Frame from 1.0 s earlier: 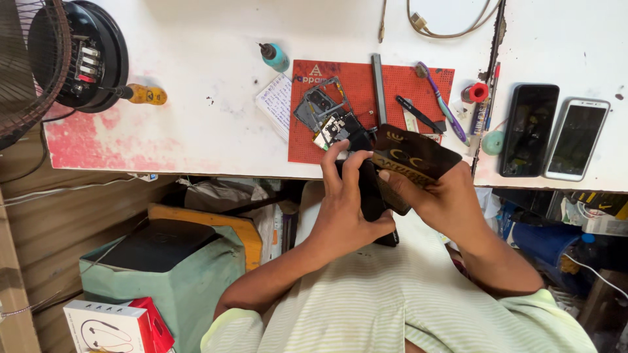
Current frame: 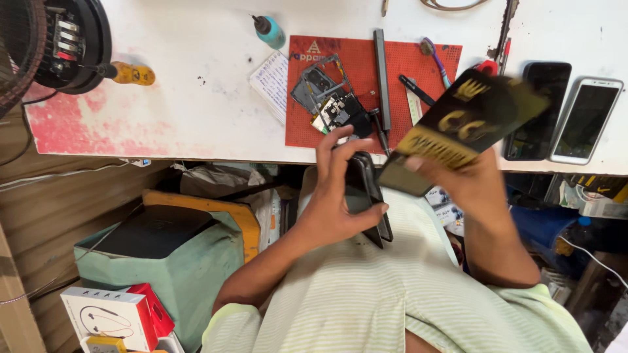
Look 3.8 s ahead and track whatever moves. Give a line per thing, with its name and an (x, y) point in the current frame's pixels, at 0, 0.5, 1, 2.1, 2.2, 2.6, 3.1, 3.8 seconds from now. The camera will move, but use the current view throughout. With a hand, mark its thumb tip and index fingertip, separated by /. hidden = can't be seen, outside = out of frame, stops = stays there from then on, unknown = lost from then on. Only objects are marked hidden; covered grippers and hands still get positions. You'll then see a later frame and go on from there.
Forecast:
black and gold screen protector card: (457, 132) (421, 79) stops
green-backed phone display panel: (361, 202) (335, 179) (344, 186) (260, 144) (267, 130) (255, 103) (243, 100) (243, 100)
black phone frame with gray interior: (374, 196) (345, 169) (354, 157) (409, 128) (413, 128) (421, 113) (358, 112) (279, 78)
left hand: (381, 208)/(364, 142) (349, 172)/(316, 112) (355, 174)/(326, 108) (244, 126)/(259, 89) (247, 114)/(254, 84) (210, 86)/(230, 64) (184, 104)/(190, 83) (293, 179)/(294, 173)
right hand: (414, 161)/(425, 133) (413, 117)/(438, 82) (371, 179)/(357, 145) (436, 134)/(403, 113) (439, 132)/(406, 111) (449, 126)/(428, 105) (361, 135)/(363, 108) (360, 184)/(346, 176)

